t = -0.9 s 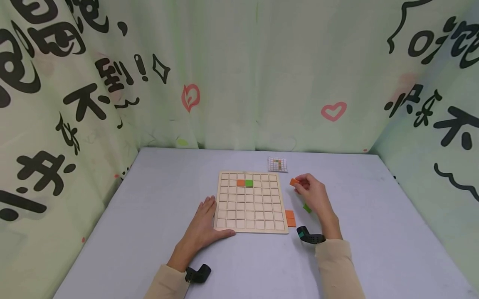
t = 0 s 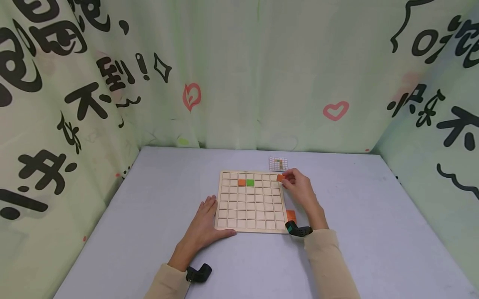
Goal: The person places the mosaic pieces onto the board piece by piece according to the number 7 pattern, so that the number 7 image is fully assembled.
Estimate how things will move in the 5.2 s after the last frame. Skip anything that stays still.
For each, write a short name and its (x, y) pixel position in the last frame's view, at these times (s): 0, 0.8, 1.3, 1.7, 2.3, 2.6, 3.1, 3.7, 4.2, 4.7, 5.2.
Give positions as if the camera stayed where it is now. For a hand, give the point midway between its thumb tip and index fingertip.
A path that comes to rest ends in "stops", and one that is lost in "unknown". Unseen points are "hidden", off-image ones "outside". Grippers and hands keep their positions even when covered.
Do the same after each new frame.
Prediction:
orange square mosaic tile: (281, 179) (270, 180) (265, 182) (262, 182) (259, 183) stops
right hand: (288, 177) (278, 179) (272, 179) (269, 179) (266, 180) (265, 180) (266, 180) (266, 178) (267, 179) (268, 179) (271, 178)

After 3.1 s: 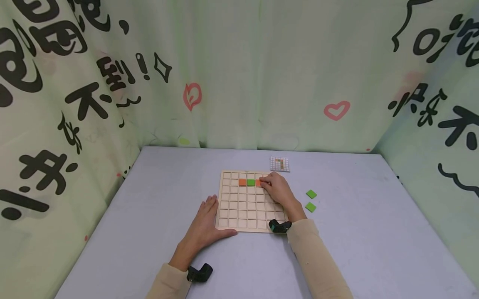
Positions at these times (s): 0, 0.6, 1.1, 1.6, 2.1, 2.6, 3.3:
right hand: (266, 180) (266, 178) (267, 179) (268, 179) (271, 177) (280, 177) (291, 176)

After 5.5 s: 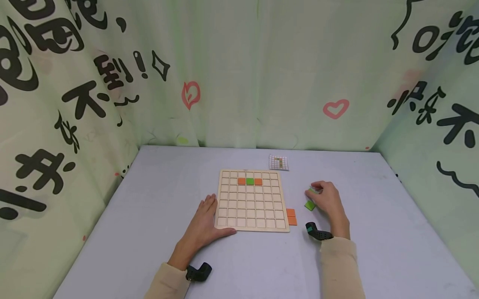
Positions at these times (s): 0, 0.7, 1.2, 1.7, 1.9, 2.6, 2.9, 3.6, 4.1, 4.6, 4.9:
green square mosaic tile: (311, 192) (311, 192) (311, 189) (314, 189) (313, 188) (309, 184) (307, 183) (298, 181) (291, 181) (284, 181) (282, 181)
right hand: (314, 188) (314, 189) (314, 188) (316, 189) (316, 188) (314, 185) (313, 184) (306, 181) (299, 180) (292, 180) (289, 180)

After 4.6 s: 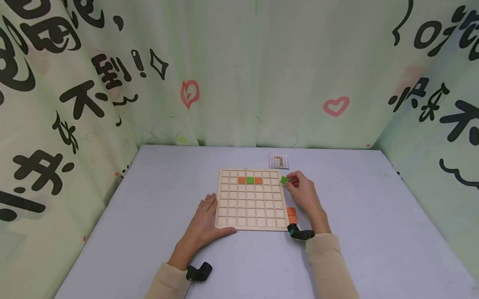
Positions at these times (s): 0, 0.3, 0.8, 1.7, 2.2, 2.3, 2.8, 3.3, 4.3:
green square mosaic tile: (284, 180) (282, 180) (273, 181) (262, 186) stops
right hand: (292, 179) (290, 179) (281, 180) (269, 183) stops

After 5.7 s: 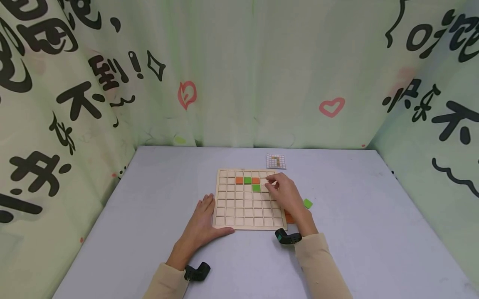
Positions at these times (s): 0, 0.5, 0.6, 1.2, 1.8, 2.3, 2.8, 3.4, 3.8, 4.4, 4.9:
orange square mosaic tile: hidden (289, 212) (289, 212) (289, 212) (289, 212) (289, 212) (288, 211) (288, 209) (287, 200) (281, 190) (276, 184)
right hand: (271, 181) (279, 183) (281, 184) (287, 189) (289, 195) (289, 204) (291, 208) (293, 210) (291, 200) (287, 190) (284, 184)

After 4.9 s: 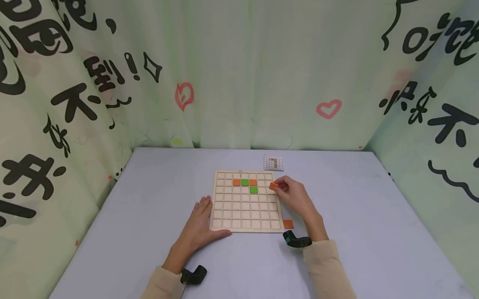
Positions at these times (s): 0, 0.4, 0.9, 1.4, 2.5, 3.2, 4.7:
orange square mosaic tile: (273, 186) (267, 188) (262, 190) (259, 193) (254, 197) stops
right hand: (281, 186) (275, 187) (269, 190) (266, 191) (262, 195) (261, 195) (273, 192)

